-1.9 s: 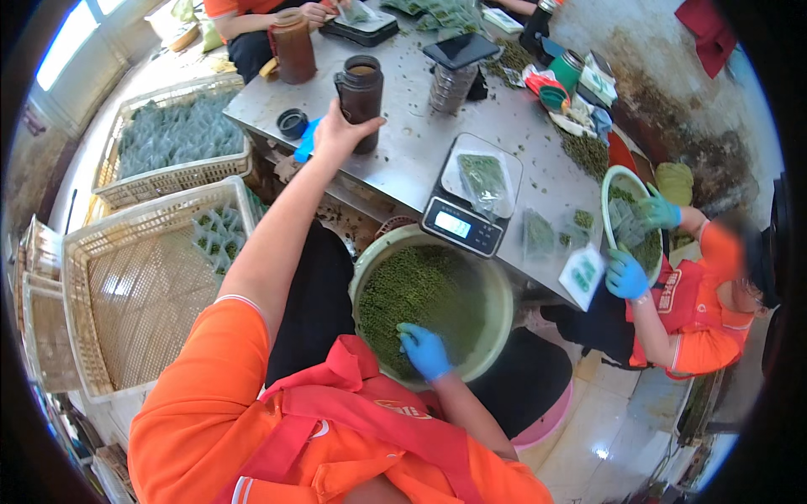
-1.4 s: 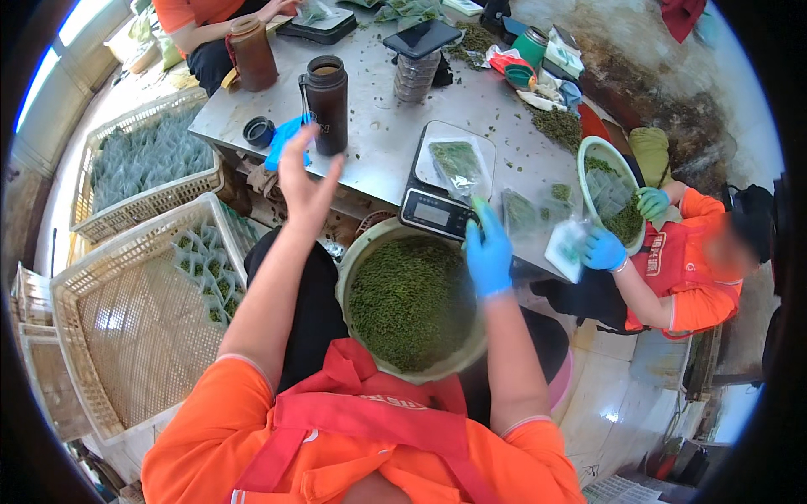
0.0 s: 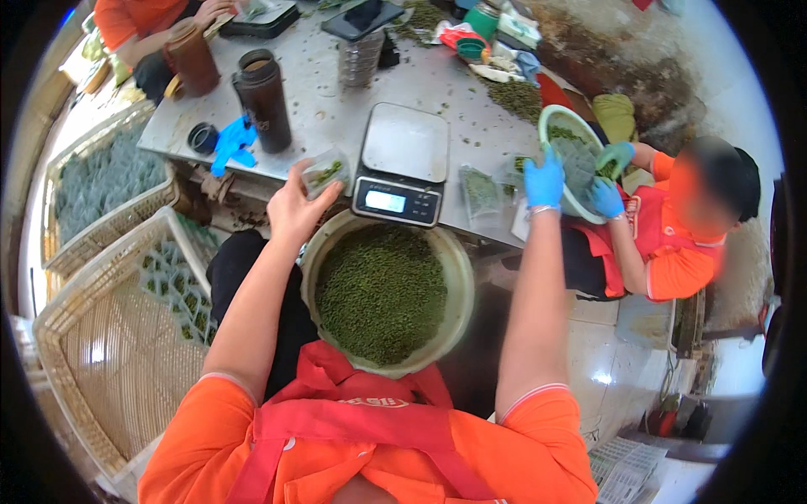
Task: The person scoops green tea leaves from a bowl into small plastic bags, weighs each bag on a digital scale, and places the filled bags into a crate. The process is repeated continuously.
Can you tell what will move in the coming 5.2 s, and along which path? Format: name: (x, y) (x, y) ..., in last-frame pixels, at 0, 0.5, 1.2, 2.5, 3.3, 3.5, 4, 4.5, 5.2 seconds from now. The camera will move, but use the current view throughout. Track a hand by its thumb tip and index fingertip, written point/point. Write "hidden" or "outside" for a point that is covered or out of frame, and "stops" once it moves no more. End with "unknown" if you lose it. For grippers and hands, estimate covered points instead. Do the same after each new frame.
small clear bag of green leaves: (324, 173) (215, 199) (204, 336) (193, 354) stops
left hand: (338, 186)/(310, 163) (208, 205)/(211, 192) (221, 355)/(205, 345) (277, 249)/(279, 240) (363, 289)/(352, 288) (360, 286)/(350, 286) (364, 273)/(358, 262) (363, 273)/(361, 265) (325, 203)/(320, 192)
right hand: (535, 154)/(548, 143) (437, 168)/(430, 146) (378, 317)/(383, 301) (412, 191)/(414, 169) (371, 285)/(371, 277) (366, 286)/(368, 282) (405, 207)/(408, 180) (394, 251)/(396, 240) (402, 224)/(420, 190)

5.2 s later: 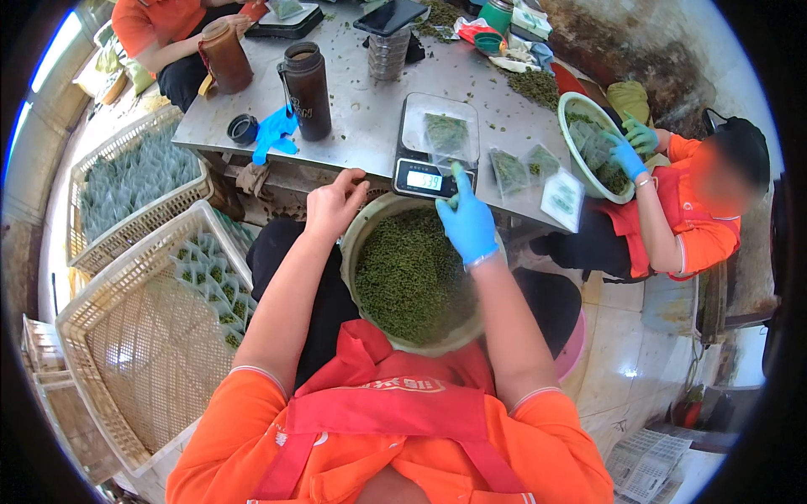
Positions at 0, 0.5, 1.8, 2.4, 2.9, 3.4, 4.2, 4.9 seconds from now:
small clear bag of green leaves: (445, 136) (445, 136) (367, 164) (386, 173) (369, 170) (344, 177) (201, 346) (244, 342)
small clear bag of green leaves: hidden hidden hidden hidden hidden hidden (535, 69) (446, 131)
left hand: (365, 186)/(359, 177) (367, 186)/(362, 176) (360, 182)/(349, 152) (372, 197)/(368, 163) (380, 187)/(353, 155) (337, 177)/(329, 164) (212, 348)/(203, 357) (250, 357)/(246, 350)
right hand: (439, 204)/(454, 172) (443, 204)/(444, 207) (379, 183)/(379, 177) (379, 202)/(379, 197) (412, 188)/(410, 171) (522, 183)/(520, 160) (542, 100)/(536, 80) (417, 274)/(411, 260)

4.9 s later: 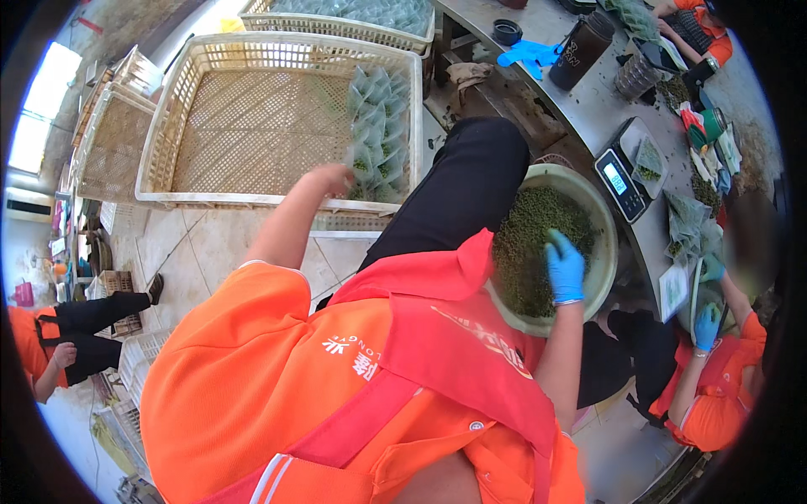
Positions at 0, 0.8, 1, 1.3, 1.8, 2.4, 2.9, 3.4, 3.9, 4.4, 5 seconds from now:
green sprig cluster: hidden hidden hidden hidden hidden hidden (632, 194) (587, 220) (592, 227) (576, 229) (576, 233)
left hand: (347, 196)/(346, 189) (344, 196)/(346, 187) (333, 162)/(336, 150) (453, 112)/(458, 105) (582, 183)/(587, 177) (570, 213)/(586, 199) (573, 203)/(580, 197) (579, 218)/(581, 212) (574, 221)/(572, 218) (573, 216)/(579, 210) (571, 219)/(566, 219)
right hand: (547, 245)/(550, 232) (521, 273)/(523, 271) (590, 231)/(601, 214) (626, 187)/(638, 168) (622, 189)/(634, 175) (616, 202)/(620, 199) (632, 204)/(634, 202) (596, 224)/(602, 215) (609, 235)/(609, 232) (580, 230)/(581, 223) (594, 239)/(594, 232)

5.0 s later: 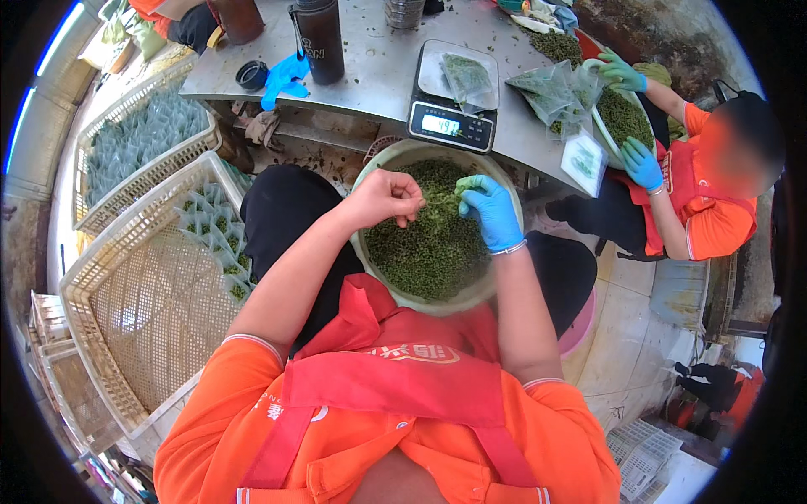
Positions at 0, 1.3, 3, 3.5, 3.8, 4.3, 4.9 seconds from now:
green sprig cluster: hidden hidden hidden hidden hidden (472, 120) (442, 186)
left hand: (422, 204)/(417, 206) (396, 225)/(394, 224) (436, 187)/(437, 163) (429, 169)/(430, 135) (380, 142)/(374, 121) (399, 155)/(399, 133) (432, 187)/(435, 183)
right hand: (464, 193)/(459, 185) (466, 193)/(462, 185) (557, 224)/(553, 215) (517, 184)/(516, 156) (465, 131)/(477, 97) (467, 130)/(469, 124) (451, 183)/(453, 172)

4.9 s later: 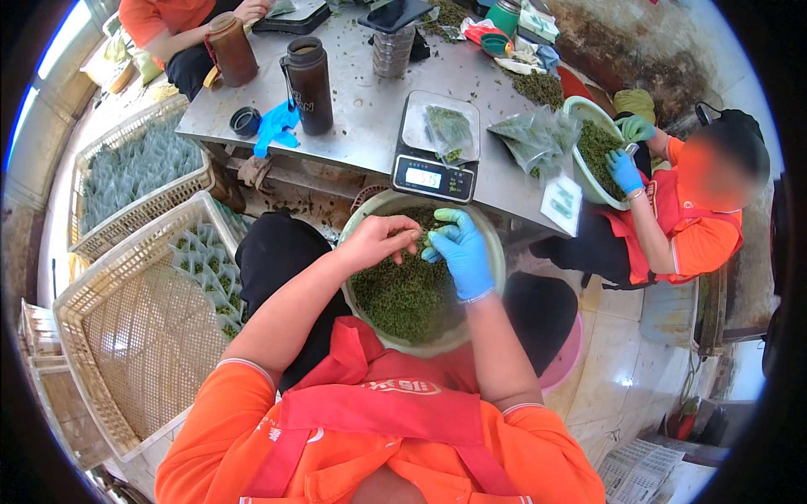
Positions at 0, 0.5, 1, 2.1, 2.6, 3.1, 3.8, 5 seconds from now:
small clear bag of green leaves: (448, 131) (448, 131) (448, 131) (448, 131) (448, 131) (448, 132) (379, 173) (363, 162)
green sprig cluster: (425, 236) (425, 240) (418, 248) (459, 191) hidden hidden hidden hidden
left hand: (415, 237)/(419, 232) (412, 235)/(413, 230) (409, 255)/(404, 248) (411, 263)/(408, 261) (406, 251)/(407, 244) (357, 168)/(350, 144) (373, 193)/(370, 157) (376, 178)/(350, 151)
right hand: (433, 233)/(435, 222) (441, 237)/(440, 232) (423, 252)/(422, 248) (463, 199)/(458, 192) (437, 209)/(444, 206) (449, 185)/(452, 169) (384, 192)/(381, 184) (512, 130)/(513, 119)

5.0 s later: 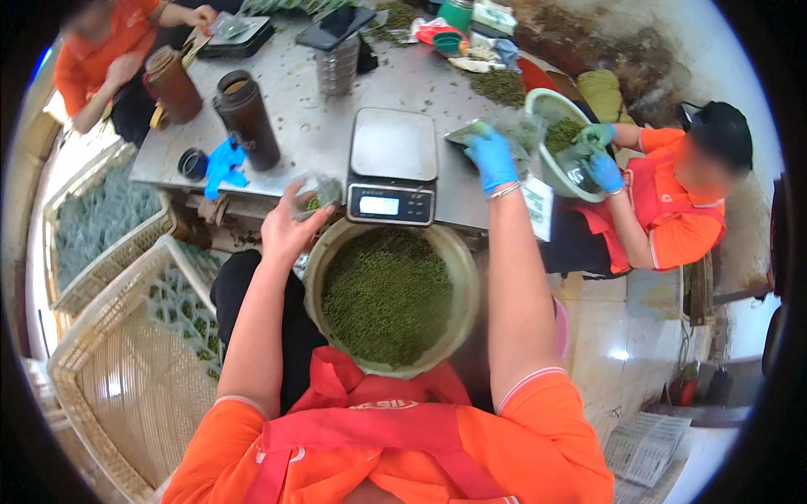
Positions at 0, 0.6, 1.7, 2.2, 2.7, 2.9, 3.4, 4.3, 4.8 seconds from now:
small clear bag of green leaves: (315, 195) (159, 273) (211, 384) stops
small clear bag of green leaves: (469, 134) (411, 161) (411, 161) (411, 161) (411, 161) (411, 161) (411, 161) (410, 151) (330, 197)
left hand: (332, 209)/(303, 181) (168, 288)/(160, 270) (313, 319)/(313, 303) (360, 277)/(359, 266) (378, 289)/(380, 266) (373, 294)/(376, 279) (377, 296)/(373, 265) (328, 207)/(322, 192) (328, 219)/(315, 186)
right hand: (473, 137)/(474, 124) (432, 220)/(429, 193) (381, 310)/(382, 306) (410, 198)/(411, 168) (385, 278)/(384, 267) (397, 272)/(397, 262) (405, 275)/(403, 269) (404, 180)/(404, 163) (339, 219)/(327, 208)

